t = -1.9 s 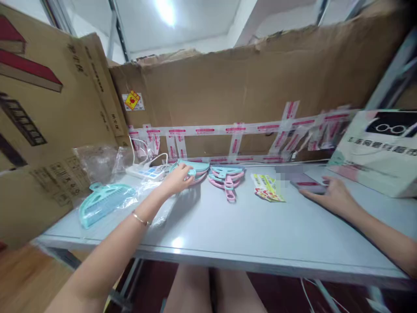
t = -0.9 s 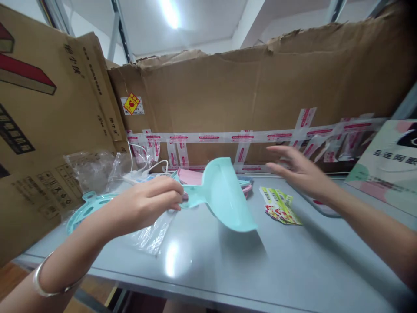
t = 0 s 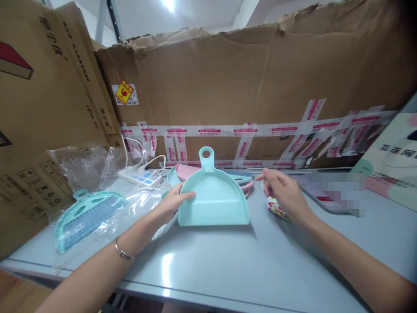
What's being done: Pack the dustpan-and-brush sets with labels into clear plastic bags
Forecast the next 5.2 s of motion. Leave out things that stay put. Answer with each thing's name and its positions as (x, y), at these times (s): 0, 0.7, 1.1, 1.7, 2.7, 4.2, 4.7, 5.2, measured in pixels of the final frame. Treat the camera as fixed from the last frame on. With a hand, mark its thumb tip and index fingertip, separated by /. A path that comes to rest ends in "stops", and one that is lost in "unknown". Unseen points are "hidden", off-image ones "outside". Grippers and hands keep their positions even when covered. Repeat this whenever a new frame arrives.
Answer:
teal dustpan: (212, 197) (214, 200) (214, 204) (220, 207) (215, 200) stops
teal brush with blue bristles: (242, 179) (229, 173) (264, 152) (218, 207) (215, 198) (215, 196) stops
smartphone: (324, 194) (324, 194) (324, 194) (324, 194) (324, 194) (320, 190) (314, 164) (311, 162)
left hand: (199, 192)/(198, 185) (197, 186)/(201, 183) (198, 187)/(199, 183) (211, 198)/(212, 190) (206, 195)/(203, 186) (205, 192)/(203, 189) stops
right hand: (257, 173)/(253, 184) (238, 175)/(236, 177) (287, 134)/(288, 143) (222, 184)/(220, 178) (209, 172)/(211, 178) (299, 185)/(320, 176) (301, 169)/(333, 158) unknown

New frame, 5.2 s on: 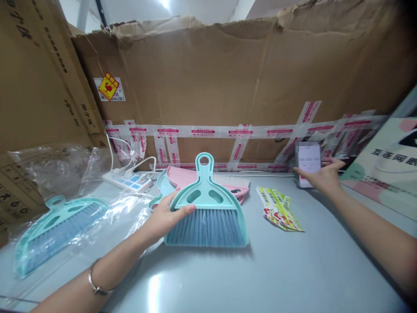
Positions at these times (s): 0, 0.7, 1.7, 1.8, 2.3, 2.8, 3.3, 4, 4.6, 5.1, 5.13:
teal dustpan: (206, 208) (204, 206) (206, 208) (206, 208) (201, 204) (203, 203) (203, 202) (204, 203) (203, 192) (214, 197) (215, 197)
teal brush with blue bristles: (206, 207) (204, 206) (205, 207) (205, 207) (201, 202) (202, 201) (202, 200) (204, 201) (202, 189) (213, 195) (215, 195)
green and yellow paper label: (278, 206) (278, 206) (275, 197) (268, 196) (202, 231) (209, 220) (210, 220) (210, 220) (210, 209) (216, 218) (218, 218)
left hand: (195, 203)/(194, 197) (195, 201)/(194, 194) (196, 203)/(194, 197) (196, 203)/(194, 197) (196, 201)/(193, 195) (201, 211)/(195, 198) (198, 211)/(194, 197) (197, 215)/(195, 196) (194, 207)/(194, 191) (203, 218)/(197, 190) (201, 219)/(195, 190)

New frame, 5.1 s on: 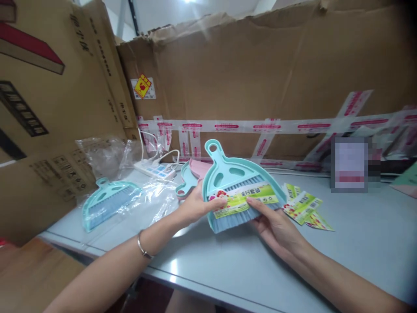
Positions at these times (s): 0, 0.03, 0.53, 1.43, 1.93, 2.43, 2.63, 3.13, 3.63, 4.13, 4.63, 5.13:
teal dustpan: (237, 185) (239, 185) (244, 185) (244, 203) (251, 193) (254, 183) (251, 183) (247, 184) (243, 181) (236, 184) (240, 185) (230, 173)
teal brush with blue bristles: (237, 183) (238, 184) (242, 182) (246, 197) (251, 189) (254, 180) (250, 181) (247, 182) (243, 180) (236, 184) (240, 184) (230, 172)
green and yellow paper label: (242, 199) (244, 199) (250, 195) (258, 214) (259, 204) (265, 195) (260, 196) (257, 197) (250, 199) (239, 196) (240, 196) (232, 181)
clear plastic bag: (155, 203) (155, 203) (159, 212) (203, 154) (252, 148) (238, 147) (235, 151) (236, 154) (234, 154) (229, 157) (241, 169) (232, 168)
left hand: (228, 201)/(220, 179) (226, 202)/(219, 178) (146, 200)/(143, 190) (176, 146)/(180, 129) (251, 154)/(251, 133) (181, 143)/(179, 139) (202, 161)/(214, 166) (219, 174)/(226, 173) (234, 202)/(221, 171) (221, 189)/(215, 171) (230, 202)/(223, 185) (218, 189)/(213, 178)
right hand: (246, 200)/(247, 187) (247, 200)/(249, 186) (252, 199)/(256, 182) (261, 203)/(251, 193) (266, 197)/(258, 187) (269, 198)/(267, 180) (265, 195)/(262, 182) (259, 201)/(259, 185) (262, 193)/(259, 186) (262, 193)/(258, 189) (260, 194)/(257, 188) (267, 197)/(255, 193)

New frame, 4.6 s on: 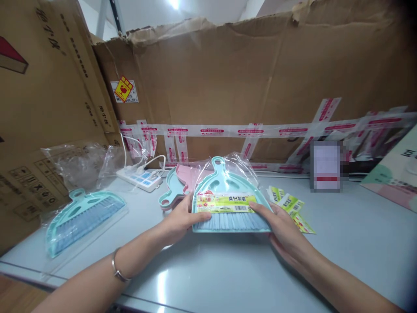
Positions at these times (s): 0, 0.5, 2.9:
teal dustpan: (226, 193) (216, 181) (229, 182)
teal brush with blue bristles: (226, 192) (216, 180) (229, 180)
green and yellow paper label: (226, 204) (218, 190) (232, 193)
clear plastic bag: (225, 177) (217, 176) (231, 186)
left hand: (214, 213)/(209, 192) (202, 198)/(198, 185) (205, 199)/(189, 175)
right hand: (245, 202)/(244, 194) (251, 207)/(241, 201) (252, 200)/(271, 175)

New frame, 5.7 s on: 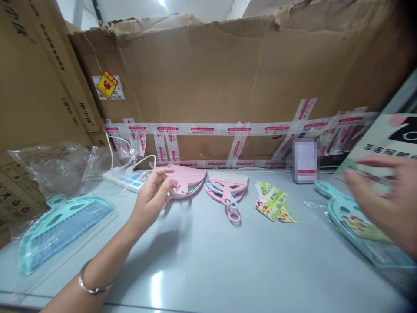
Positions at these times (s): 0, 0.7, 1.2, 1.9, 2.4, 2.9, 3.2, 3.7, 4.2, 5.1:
pink dustpan: (186, 177) (184, 176) (181, 192) (188, 216) (216, 212) (221, 211) (220, 209) (217, 208) (214, 200) (211, 191)
pink brush with white bristles: (227, 185) (227, 185) (222, 191) (218, 211) (222, 212) (220, 213) (220, 212) (216, 210) (213, 201) (210, 191)
green and yellow paper label: (272, 202) (272, 202) (272, 202) (272, 202) (272, 202) (272, 202) (272, 202) (272, 202) (272, 202) (244, 229)
left hand: (173, 178)/(174, 173) (173, 185)/(171, 184) (138, 161)/(141, 156) (189, 168)/(194, 163) (223, 174)/(228, 164) (223, 190)/(224, 181) (217, 185)/(214, 197) (215, 186)/(215, 190) (198, 190)/(201, 186) (193, 186)/(195, 184)
right hand: (348, 172)/(354, 162) (244, 190)/(235, 186) (237, 193)/(229, 191) (238, 183)/(233, 182) (232, 189)/(231, 192) (226, 189)/(220, 186) (223, 188)/(215, 191) (221, 184)/(218, 192) (275, 165)/(270, 166) (277, 221)/(271, 215)

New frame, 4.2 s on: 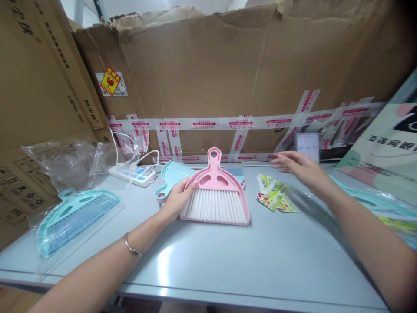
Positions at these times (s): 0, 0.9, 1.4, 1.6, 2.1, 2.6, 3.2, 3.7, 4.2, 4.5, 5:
pink dustpan: (216, 191) (213, 183) (214, 180) (214, 179) (214, 173) (230, 178) (247, 167) (237, 175) (229, 185) (228, 190) (236, 178)
pink brush with white bristles: (215, 190) (212, 181) (213, 178) (214, 177) (213, 171) (229, 174) (246, 165) (237, 171) (229, 181) (227, 186) (236, 175)
green and yellow paper label: (273, 195) (243, 213) (220, 189) (221, 191) (220, 182) (236, 185) (253, 173) (248, 180) (239, 189) (234, 196) (244, 187)
clear plastic bag: (102, 162) (102, 162) (102, 162) (102, 162) (102, 162) (101, 164) (177, 170) (183, 172) (192, 151) (196, 151) (211, 144)
left hand: (201, 181)/(203, 179) (195, 178)/(197, 177) (193, 176)/(197, 177) (205, 185)/(199, 178) (203, 182)/(193, 172) (138, 172)/(128, 166) (190, 175)/(192, 177) (171, 174)/(173, 176) (186, 173)/(186, 179) (198, 175)/(201, 173) (206, 191)/(214, 183)
right hand: (275, 157)/(271, 159) (274, 204)/(270, 200) (226, 188)/(231, 185) (224, 188)/(230, 185) (224, 190)/(223, 182) (232, 184)/(234, 174) (247, 174)/(251, 163) (243, 179)/(243, 170) (236, 186)/(235, 179) (230, 193)/(230, 187) (239, 185)/(242, 175)

